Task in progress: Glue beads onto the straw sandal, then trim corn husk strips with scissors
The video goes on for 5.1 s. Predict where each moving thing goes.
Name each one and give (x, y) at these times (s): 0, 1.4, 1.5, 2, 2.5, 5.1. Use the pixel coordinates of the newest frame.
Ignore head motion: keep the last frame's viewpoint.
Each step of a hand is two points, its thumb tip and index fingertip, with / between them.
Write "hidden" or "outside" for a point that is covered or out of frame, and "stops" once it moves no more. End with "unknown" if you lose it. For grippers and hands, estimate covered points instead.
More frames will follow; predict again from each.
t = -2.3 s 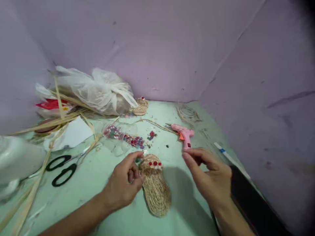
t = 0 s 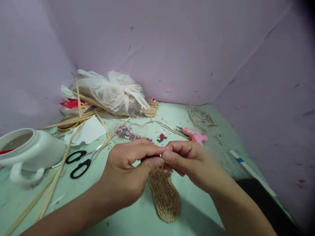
small white pearl bead: (161, 155) (157, 151) (158, 153) (157, 156) (152, 141) (145, 167)
left hand: (162, 157)/(174, 158) (157, 151)/(159, 151) (158, 152)/(160, 155) (159, 151)/(161, 153) (151, 142)/(151, 142) (147, 167)/(147, 170)
right hand: (158, 154)/(167, 168) (160, 155)/(159, 160) (158, 157)/(158, 162) (163, 159)/(162, 165) (154, 158)/(156, 157) unknown

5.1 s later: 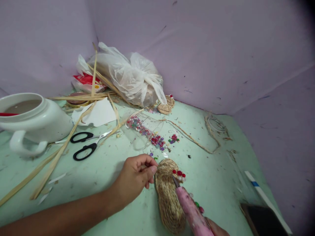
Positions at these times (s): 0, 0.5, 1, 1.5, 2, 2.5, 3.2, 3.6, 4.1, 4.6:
woven straw sandal with red beads: (169, 195) (169, 195) (169, 195) (169, 195) (169, 195) (170, 197) (171, 197) (169, 187) stops
small white pearl bead: (157, 167) (157, 166) (157, 168) (158, 169) (167, 171) (173, 175) (174, 174) (173, 173) (189, 184) (190, 184)
left hand: (159, 168)/(158, 170) (158, 168)/(157, 170) (159, 169)/(157, 171) (160, 171)/(158, 172) (168, 173)/(166, 172) (171, 176)/(173, 177) (172, 175)/(173, 177) (175, 174)/(170, 174) (175, 175)/(174, 175) (176, 180)/(190, 186)

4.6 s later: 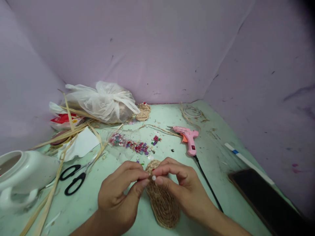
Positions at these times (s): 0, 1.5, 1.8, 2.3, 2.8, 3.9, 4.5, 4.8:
small white pearl bead: hidden hidden hidden hidden hidden (158, 183) (144, 174) (151, 175)
left hand: (144, 179)/(150, 180) (135, 173)/(140, 173) (135, 174)/(139, 176) (135, 176)/(139, 177) (136, 176)/(139, 176) (153, 178)/(162, 183) (143, 172)/(146, 176) (150, 174)/(152, 177)
right hand: (156, 178)/(152, 179) (141, 140)/(137, 143) (134, 145)/(125, 150) (121, 142)/(119, 145) unknown

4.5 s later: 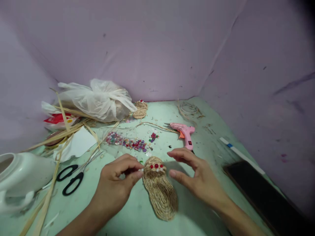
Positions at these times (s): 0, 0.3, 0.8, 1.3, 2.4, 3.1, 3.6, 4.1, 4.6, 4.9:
woven straw sandal with red beads: (160, 189) (162, 188) (162, 189) (162, 188) (162, 188) (157, 195) (160, 199) (160, 196) (159, 194) (158, 186)
small white pearl bead: (142, 170) (150, 170) (154, 170) (154, 169) (151, 173) stops
left hand: (142, 169)/(144, 172) (148, 171)/(150, 173) (152, 170)/(151, 174) (151, 171)/(149, 175) (146, 172)/(147, 173) (142, 169)/(137, 172) (149, 173)/(143, 175) (151, 171)/(144, 174) (145, 170)/(141, 178) (125, 159)/(130, 168)
right hand: (168, 169)/(168, 157) (159, 176)/(156, 158) (158, 176)/(155, 160) (158, 177)/(156, 160) (158, 177)/(156, 159) (184, 158)/(188, 152) (165, 174)/(163, 164) (163, 175)/(163, 166) (166, 173)/(164, 165) (169, 168)/(168, 160)

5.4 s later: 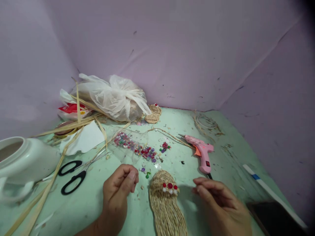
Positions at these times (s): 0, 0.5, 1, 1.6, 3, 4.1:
pink hot glue gun: (202, 148) (202, 148) (202, 148) (202, 148) (225, 169) (215, 198)
small shiny white bead: hidden hidden hidden (162, 170) (156, 161) (156, 161)
left hand: (132, 171)/(136, 178) (147, 187)/(155, 186) (136, 173)/(141, 170) (161, 171)/(164, 180) (158, 162)/(155, 163) (159, 162)/(155, 163)

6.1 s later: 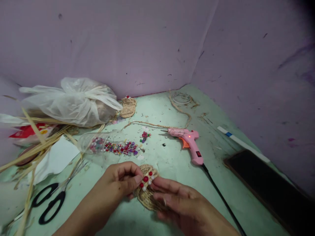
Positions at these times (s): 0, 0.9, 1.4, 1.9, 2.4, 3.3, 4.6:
small shiny white bead: (142, 177) (140, 161) (135, 160) hidden hidden (134, 174) (146, 170)
left hand: (145, 179)/(142, 183) (145, 161)/(135, 173) (138, 158)/(133, 170) (112, 189)/(116, 195) (122, 190)/(124, 196) (138, 172)/(133, 181) (134, 172)/(138, 180)
right hand: (162, 199)/(152, 183) (169, 181)/(163, 178) (147, 160)/(135, 160) (174, 157)/(173, 151) (166, 162)/(163, 159) (140, 174)/(133, 179) (147, 173)/(144, 174)

